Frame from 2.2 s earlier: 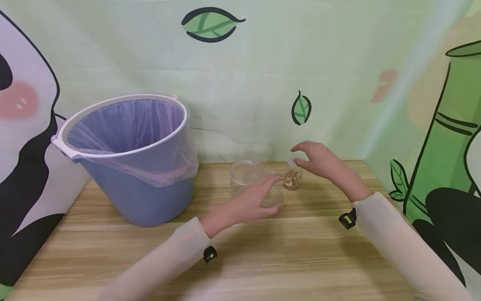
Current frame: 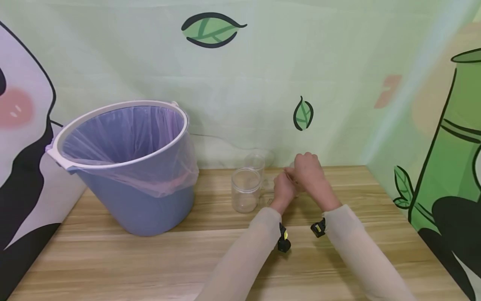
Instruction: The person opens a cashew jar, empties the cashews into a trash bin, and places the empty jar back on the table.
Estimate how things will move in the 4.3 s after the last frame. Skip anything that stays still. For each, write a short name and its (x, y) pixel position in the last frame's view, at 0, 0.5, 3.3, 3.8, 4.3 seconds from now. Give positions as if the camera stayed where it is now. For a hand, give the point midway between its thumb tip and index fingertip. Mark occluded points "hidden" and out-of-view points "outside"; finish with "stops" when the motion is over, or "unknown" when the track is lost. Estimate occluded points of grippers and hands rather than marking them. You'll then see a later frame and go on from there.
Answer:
right hand: (285, 170) (286, 169) (285, 165) (275, 159) (285, 165)

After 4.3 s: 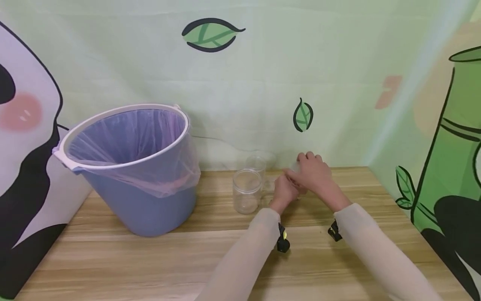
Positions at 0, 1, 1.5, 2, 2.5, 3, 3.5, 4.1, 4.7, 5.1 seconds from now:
small translucent jar lid: (296, 167) (297, 167) (296, 166) (299, 168) (296, 166) (299, 168) (299, 168) (300, 168) (301, 167) (312, 164)
right hand: (285, 166) (284, 165) (283, 163) (292, 169) (283, 162) (289, 165) (294, 170) (277, 162) (291, 166) (301, 163)

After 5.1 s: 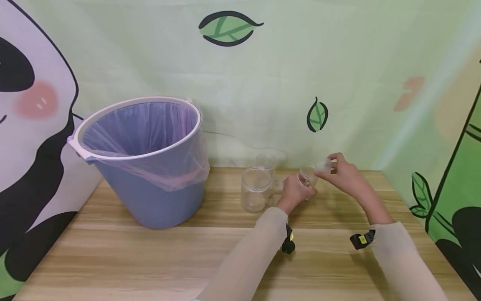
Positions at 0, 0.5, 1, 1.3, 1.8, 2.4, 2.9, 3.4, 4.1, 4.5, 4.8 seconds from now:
clear cashew jar: (307, 181) (307, 181) (306, 181) (307, 180) (307, 180) (308, 180) (309, 184) (288, 191) (254, 188) (237, 190) (220, 184)
small translucent jar lid: (324, 166) (336, 176) (341, 186) (342, 187) (342, 194) stops
left hand: (304, 185) (304, 185) (304, 185) (304, 185) (303, 185) (305, 184) (309, 188) (293, 191) (262, 182) (246, 188) (229, 186)
right hand: (312, 164) (322, 175) (327, 183) (328, 184) (332, 192) (330, 194) (331, 195) (330, 194) (330, 194) (329, 194) (325, 185)

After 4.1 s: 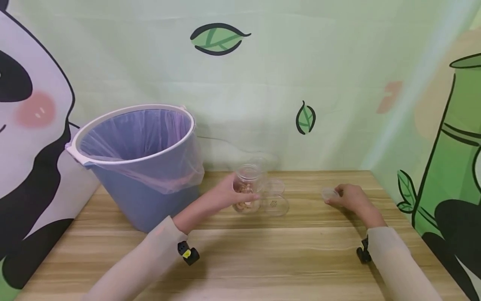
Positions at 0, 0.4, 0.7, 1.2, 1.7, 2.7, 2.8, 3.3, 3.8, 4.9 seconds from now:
clear cashew jar: (247, 188) (231, 190) (214, 185) (198, 177) (183, 161) (162, 144) (162, 141) (159, 138) (155, 126) (150, 104)
left hand: (255, 182) (239, 189) (223, 187) (209, 177) (195, 160) (178, 144) (177, 142) (175, 138) (171, 128) (165, 114)
right hand: (321, 193) (320, 193) (316, 184) (291, 165) (267, 157) (239, 153) (237, 152) (226, 151) (209, 147) (191, 135)

